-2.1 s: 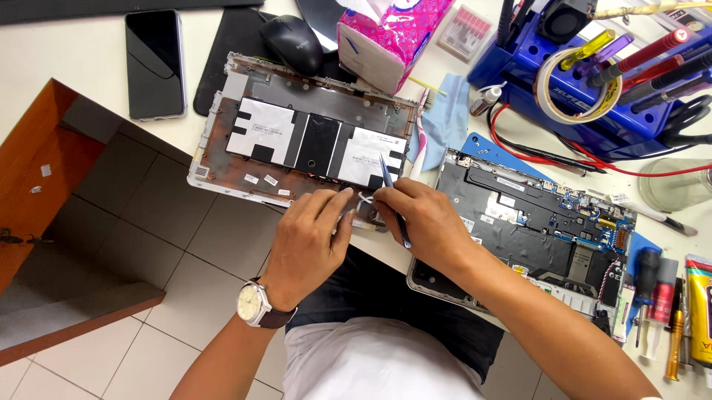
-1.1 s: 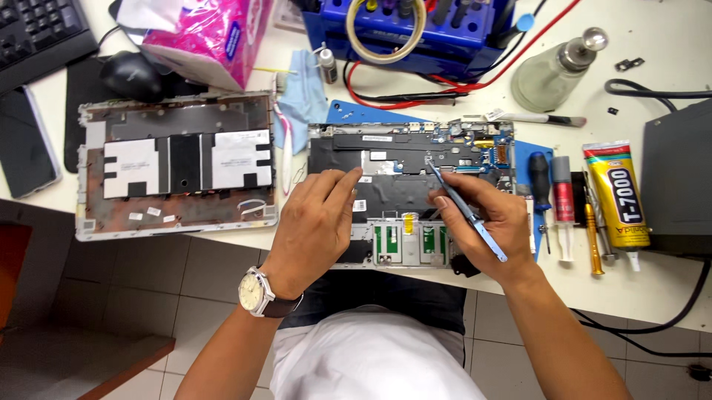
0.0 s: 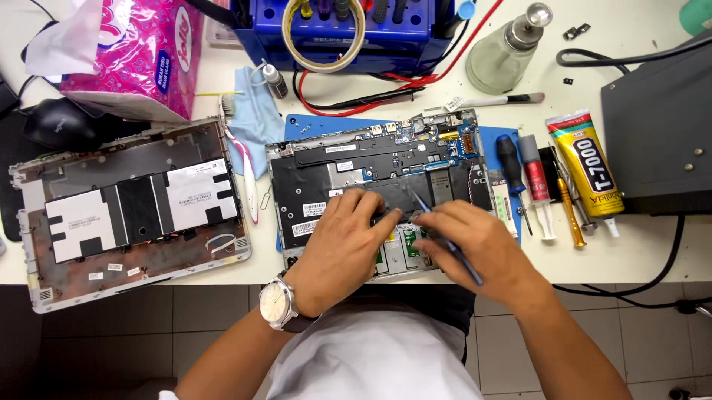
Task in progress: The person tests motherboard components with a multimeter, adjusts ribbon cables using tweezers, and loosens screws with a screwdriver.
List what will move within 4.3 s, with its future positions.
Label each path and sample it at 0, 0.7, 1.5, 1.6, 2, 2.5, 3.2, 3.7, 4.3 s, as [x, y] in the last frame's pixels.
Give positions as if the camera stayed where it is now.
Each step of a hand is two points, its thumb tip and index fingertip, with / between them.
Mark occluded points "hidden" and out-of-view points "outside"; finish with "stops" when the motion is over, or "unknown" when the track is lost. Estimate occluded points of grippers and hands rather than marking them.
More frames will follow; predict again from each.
blue metal tweezers: [447, 239] [429, 233] [451, 224] [443, 231] [427, 242] [428, 239] [435, 234] [444, 214] [342, 201]
small piece of yellow tape: hidden hidden hidden hidden hidden hidden [369, 217] [368, 217] [313, 221]
left hand: [376, 229]/[393, 216] [387, 229]/[392, 223] [391, 234]/[384, 232] [392, 241]/[389, 236] [379, 240]/[388, 227] [354, 223]/[365, 213] [365, 224]/[368, 215] [370, 226]/[371, 209] [347, 257]/[326, 235]
right hand: [418, 236]/[414, 222] [412, 228]/[406, 219] [423, 220]/[416, 196] [416, 231]/[407, 204] [413, 234]/[404, 220] [412, 229]/[405, 214] [414, 228]/[407, 212] [414, 205]/[399, 195] [311, 209]/[302, 202]

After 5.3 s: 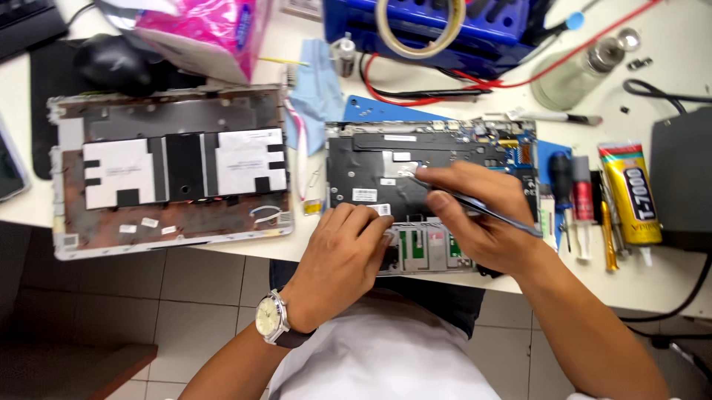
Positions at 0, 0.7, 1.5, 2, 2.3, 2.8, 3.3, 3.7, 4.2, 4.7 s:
blue metal tweezers: [478, 207] [487, 223] [488, 223] [491, 248] [489, 257] [487, 260] [488, 246] [501, 236] [486, 239] [485, 245]
left hand: [387, 239]/[389, 224] [404, 227]/[408, 216] stops
right hand: [428, 200]/[409, 177] [457, 229]/[453, 223] [456, 232]/[453, 228] [456, 257]/[451, 249] [453, 267]/[454, 256] [452, 264]/[451, 260] [452, 250]/[450, 246] [461, 239]/[461, 235] [452, 250]/[453, 235] [450, 251]/[448, 247]

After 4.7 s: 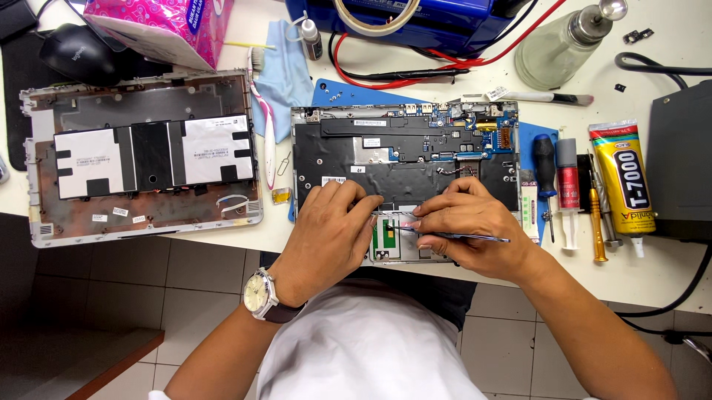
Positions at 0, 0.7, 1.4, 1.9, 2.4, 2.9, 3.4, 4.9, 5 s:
blue metal tweezers: [452, 234] [462, 222] [497, 207] [488, 262] [505, 247] [453, 224] [443, 202] [423, 202] [415, 197]
black laptop speaker module: [470, 255] [470, 255] [470, 255] [476, 253] [498, 249] [428, 232] [404, 220] [403, 204] [397, 198]
left hand: [373, 217]/[378, 204] [369, 215]/[378, 201] [369, 217]/[380, 198] [385, 224]/[385, 202] [401, 229]/[393, 202] [370, 216]/[386, 182] [346, 215]/[362, 211] [343, 221]/[336, 226] [333, 219]/[329, 227]
right hand: [416, 240]/[414, 236] [421, 225]/[421, 220] [454, 207]/[449, 191] [462, 269]/[462, 247] [471, 263]/[474, 244] [421, 255]/[424, 224] [411, 241]/[412, 203] [382, 213]/[382, 181] [379, 211]/[378, 179]

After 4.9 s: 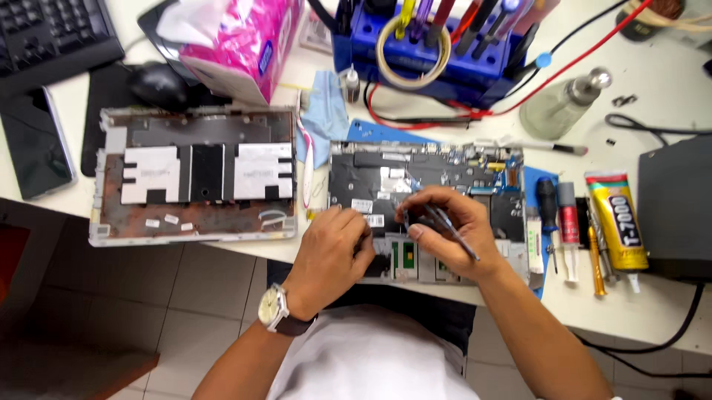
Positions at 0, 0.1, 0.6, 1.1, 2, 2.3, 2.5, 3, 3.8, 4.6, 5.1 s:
blue metal tweezers: [446, 223] [438, 219] [437, 222] [451, 217] [460, 223] [453, 220] [452, 221] [430, 246] [399, 281] [383, 279] [382, 273]
black laptop speaker module: [432, 222] [426, 217] [423, 223] [435, 215] [443, 219] [439, 222] [437, 222] [422, 245] [421, 236] stops
black laptop speaker module: [378, 266] [378, 266] [378, 266] [378, 266] [372, 265] [373, 264] [374, 262] [369, 265] [359, 270] [345, 270] [349, 265]
left hand: [370, 238]/[365, 243] [362, 236]/[359, 242] [362, 249]/[360, 255] [372, 256]/[371, 246] [371, 281]/[363, 253] [374, 280]/[365, 254] [372, 280]/[361, 258] [377, 270]/[369, 260] [338, 272]/[341, 259] [329, 281]/[333, 254] [335, 270]/[337, 248]
right hand: [410, 231]/[411, 204] [406, 229]/[407, 202] [404, 232]/[405, 207] [415, 230]/[417, 203] [425, 224]/[429, 199] [419, 226]/[426, 203] [418, 229]/[423, 205] [411, 252]/[408, 234] [384, 276]/[379, 273] [380, 280]/[366, 269] [378, 279]/[363, 263]

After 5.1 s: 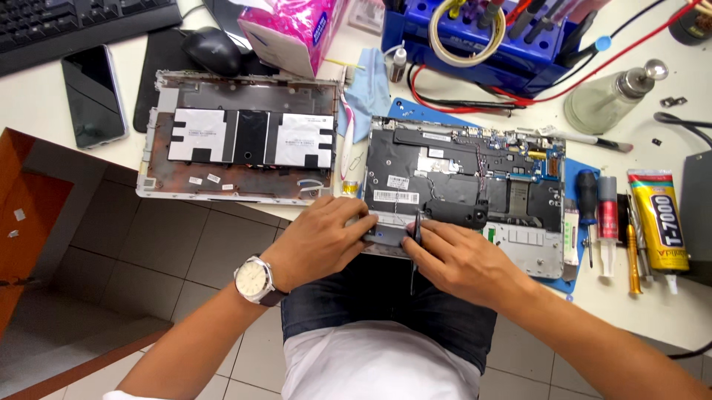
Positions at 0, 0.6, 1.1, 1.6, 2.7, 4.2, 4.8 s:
blue metal tweezers: [416, 247] [481, 197] [479, 203] [475, 209] [390, 183] [542, 214] [659, 228]
black laptop speaker module: [456, 214] [466, 208] [467, 218] [463, 214] [316, 154] [310, 157] [310, 157]
black laptop speaker module: [385, 236] [414, 196] [432, 201] [440, 198] [286, 151] [270, 184] [270, 184]
left hand: [367, 242]/[371, 221] [391, 195]/[397, 185] [401, 200]/[426, 186] [424, 201]/[437, 184] [304, 173]/[285, 145] [430, 172]/[423, 138] [508, 237]/[514, 203]
right hand: [411, 253]/[398, 235] [450, 220]/[470, 196] [451, 235]/[466, 205] [449, 223]/[468, 200] [376, 203]/[381, 163] [505, 214]/[506, 190] [601, 243]/[599, 205]

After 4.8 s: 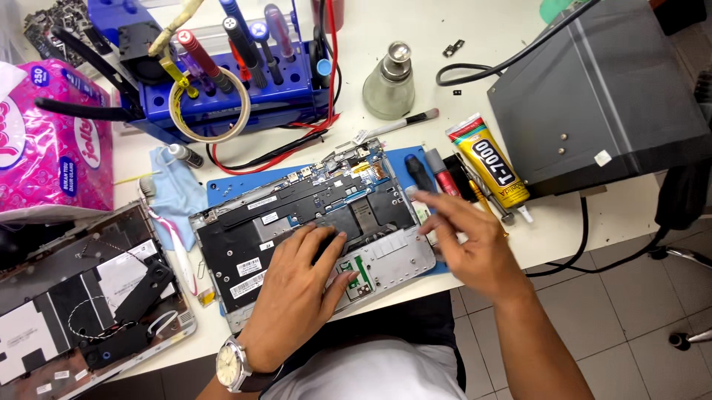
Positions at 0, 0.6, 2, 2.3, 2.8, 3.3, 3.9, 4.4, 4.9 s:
blue metal tweezers: [451, 209] [465, 174] hidden hidden [460, 187] stops
black and blue screwdriver: [419, 176] [419, 176] [436, 161] [418, 154] [408, 169] [405, 170] [404, 171] [395, 174] [380, 168]
left hand: [354, 272]/[344, 235] [410, 294]/[406, 254] [345, 283]/[336, 247] [348, 287]/[339, 250] [349, 272]/[336, 240] [348, 272]/[335, 238] [348, 272]/[335, 237] [349, 274]/[336, 239] [349, 277]/[336, 242]
right hand: [433, 229]/[412, 199] [461, 207]/[453, 172] [422, 190]/[412, 159] [397, 175]/[404, 145] [388, 187]/[438, 146] [385, 188]/[426, 148] [383, 188]/[425, 147] [376, 189]/[414, 155] [367, 185]/[379, 145]

